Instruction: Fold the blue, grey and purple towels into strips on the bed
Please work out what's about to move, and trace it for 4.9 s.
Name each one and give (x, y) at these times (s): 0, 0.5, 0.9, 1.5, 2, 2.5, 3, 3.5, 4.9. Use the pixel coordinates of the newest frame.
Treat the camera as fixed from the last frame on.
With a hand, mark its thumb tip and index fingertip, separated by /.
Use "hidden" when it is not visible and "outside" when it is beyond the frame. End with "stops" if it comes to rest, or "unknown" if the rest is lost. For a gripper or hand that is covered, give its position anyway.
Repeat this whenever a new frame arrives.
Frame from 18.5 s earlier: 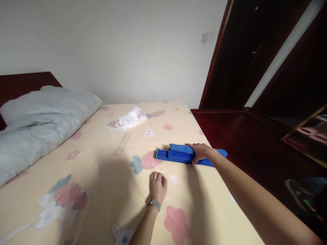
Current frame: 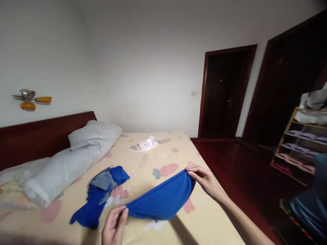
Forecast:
blue towel: (162, 199) (197, 224) (189, 211) (184, 204) (183, 205) (185, 213) (185, 208) (188, 221) (187, 220)
right hand: (189, 173)/(186, 172) (244, 204)/(239, 196) unknown

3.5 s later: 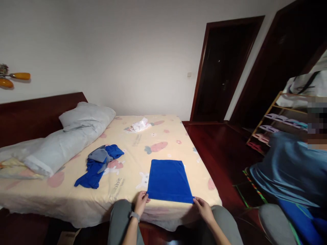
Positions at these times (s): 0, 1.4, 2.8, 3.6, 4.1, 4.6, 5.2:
left hand: (149, 193)/(147, 194) (147, 194)/(147, 194) (147, 202)/(153, 193) (145, 201)/(151, 198) (149, 196)/(148, 194) stops
right hand: (193, 197)/(192, 201) (194, 195)/(194, 198) (196, 207)/(188, 194) (198, 209)/(189, 199) (194, 198)/(192, 196) (193, 198)/(191, 195) (192, 196)/(191, 197)

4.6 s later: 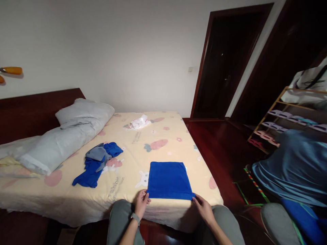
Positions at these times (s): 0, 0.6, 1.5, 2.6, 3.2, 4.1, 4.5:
left hand: (148, 192)/(148, 190) (148, 193)/(148, 191) (167, 206)/(171, 194) (147, 199)/(154, 193) (147, 197)/(149, 190) (149, 192)/(147, 191) (150, 194)/(148, 195)
right hand: (194, 197)/(192, 194) (192, 195)/(191, 196) (179, 206)/(173, 193) (194, 202)/(189, 194) (193, 198)/(191, 194) (194, 195)/(194, 190) (192, 197)/(192, 192)

